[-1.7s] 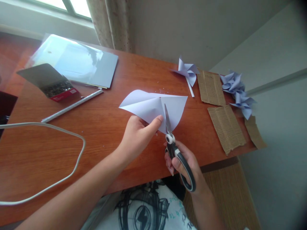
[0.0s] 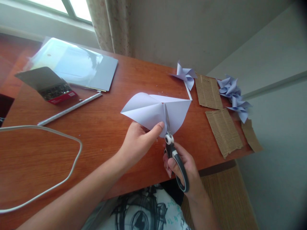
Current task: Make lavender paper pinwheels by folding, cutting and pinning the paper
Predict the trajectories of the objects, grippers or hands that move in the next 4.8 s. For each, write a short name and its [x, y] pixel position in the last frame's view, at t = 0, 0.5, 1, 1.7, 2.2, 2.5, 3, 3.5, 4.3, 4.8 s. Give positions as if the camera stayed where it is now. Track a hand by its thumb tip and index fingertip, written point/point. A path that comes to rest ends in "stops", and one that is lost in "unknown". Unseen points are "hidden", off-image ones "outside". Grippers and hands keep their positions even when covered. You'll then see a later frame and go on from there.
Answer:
lavender paper square: [160, 109] [160, 109] [160, 108] [156, 108] [168, 123] [176, 133] [178, 111] [158, 99] [153, 98] [153, 100]
black and white scissors: [170, 146] [170, 146] [170, 146] [171, 153] [193, 140] [210, 127] [207, 126] [195, 133] [174, 157] [176, 155]
left hand: [166, 123]/[160, 130] [166, 123]/[160, 130] [166, 123]/[160, 128] [163, 120]/[159, 122] unknown
right hand: [167, 158]/[163, 147] [166, 157]/[163, 147] [165, 157]/[163, 146] [172, 169]/[164, 149] [199, 145]/[187, 141] [209, 136]/[198, 128] [191, 129]/[196, 122] [189, 141]/[185, 135] [176, 173]/[165, 157] [177, 171]/[166, 156]

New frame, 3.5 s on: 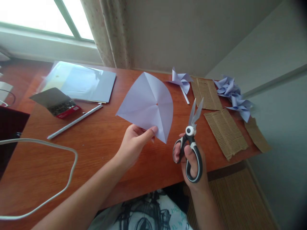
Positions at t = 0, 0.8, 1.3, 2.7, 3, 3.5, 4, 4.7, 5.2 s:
lavender paper square: [152, 107] [148, 107] [148, 109] [146, 109] [146, 108] [145, 108] stops
black and white scissors: [190, 137] [171, 161] [172, 160] [171, 159] stops
right hand: [184, 145]/[182, 140] [171, 177]/[164, 162] [172, 175]/[164, 161] [171, 175]/[164, 161] [170, 175]/[163, 161] [169, 172]/[163, 160] [168, 173]/[163, 160] [166, 170]/[163, 161] [164, 172]/[163, 160]

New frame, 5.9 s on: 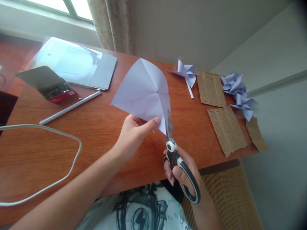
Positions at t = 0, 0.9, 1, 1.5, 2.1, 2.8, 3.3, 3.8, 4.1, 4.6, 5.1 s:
lavender paper square: [149, 94] [156, 100] [157, 100] [156, 100] [157, 99] [158, 99] [157, 101] stops
black and white scissors: [174, 154] [174, 146] [174, 146] [174, 146] [174, 146] [173, 147] stops
left hand: [161, 119]/[157, 124] [166, 125]/[162, 128] [167, 125]/[162, 128] [167, 124]/[162, 128] [167, 124]/[163, 127] [166, 125]/[162, 126] [164, 120]/[162, 118] stops
right hand: [171, 173]/[164, 155] [172, 161]/[164, 148] [171, 161]/[164, 147] [170, 161]/[164, 147] [169, 158]/[164, 148] [166, 161]/[163, 148] [164, 160]/[163, 149] [164, 159]/[163, 150] stops

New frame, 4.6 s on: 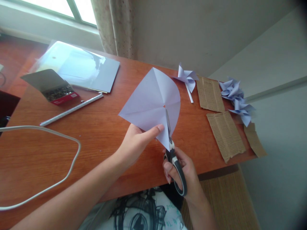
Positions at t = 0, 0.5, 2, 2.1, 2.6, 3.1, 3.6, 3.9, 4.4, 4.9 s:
lavender paper square: [158, 106] [158, 106] [158, 108] [159, 108] [162, 110] [163, 110] [163, 110] [162, 109] [136, 93] [153, 109]
black and white scissors: [172, 152] [172, 152] [173, 152] [173, 151] [173, 148] [173, 147] [173, 147] [173, 150] [184, 152] [196, 132]
left hand: [164, 125]/[163, 121] [164, 125]/[162, 121] [165, 125]/[164, 123] [165, 126]/[164, 123] [166, 128]/[165, 122] [166, 128]/[164, 126] [167, 128]/[165, 127] [166, 128]/[164, 124] [152, 115]/[149, 105] unknown
right hand: [163, 162]/[162, 154] [163, 161]/[163, 154] [168, 167]/[162, 153] [168, 165]/[163, 153] [166, 161]/[163, 153] [164, 160]/[162, 154] [164, 159]/[162, 153] [165, 163]/[162, 153] [179, 164]/[174, 152] [187, 139]/[188, 132]

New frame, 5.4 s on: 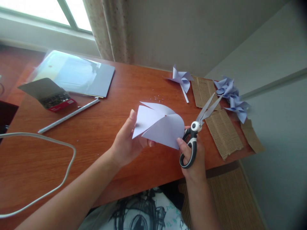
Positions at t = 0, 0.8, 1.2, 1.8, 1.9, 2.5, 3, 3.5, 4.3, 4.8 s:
lavender paper square: [161, 123] [159, 116] [138, 104] [148, 108] stops
black and white scissors: [194, 132] [185, 134] [177, 155] [169, 158] stops
left hand: [137, 109]/[160, 122] [163, 128]/[159, 126] [147, 117]/[146, 124] [153, 123]/[150, 130] [154, 123]/[151, 130] [154, 123]/[151, 130] [153, 123]/[150, 130] [154, 123]/[150, 130] [153, 123]/[150, 128] [153, 123]/[150, 126]
right hand: [177, 138]/[182, 132] [170, 140]/[176, 132] [170, 166]/[169, 150] [164, 171]/[162, 156] stops

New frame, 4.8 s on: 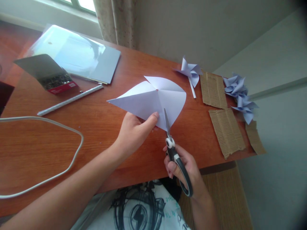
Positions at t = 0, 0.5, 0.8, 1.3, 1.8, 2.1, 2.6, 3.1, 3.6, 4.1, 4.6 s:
lavender paper square: [155, 98] [155, 97] [155, 97] [155, 97] [156, 100] [160, 102] [161, 106] stops
left hand: [160, 114]/[156, 118] [160, 114]/[156, 118] [160, 114]/[156, 117] [160, 114]/[156, 118] [160, 115]/[156, 120] [163, 118]/[159, 122] [166, 120]/[162, 123] [166, 123]/[163, 125] stops
right hand: [167, 164]/[163, 151] [164, 162]/[163, 151] [163, 160]/[163, 151] [164, 160]/[163, 153] [168, 165]/[163, 152] [168, 162]/[163, 150] [167, 160]/[164, 147] [168, 159]/[165, 147] [168, 157]/[164, 148] stops

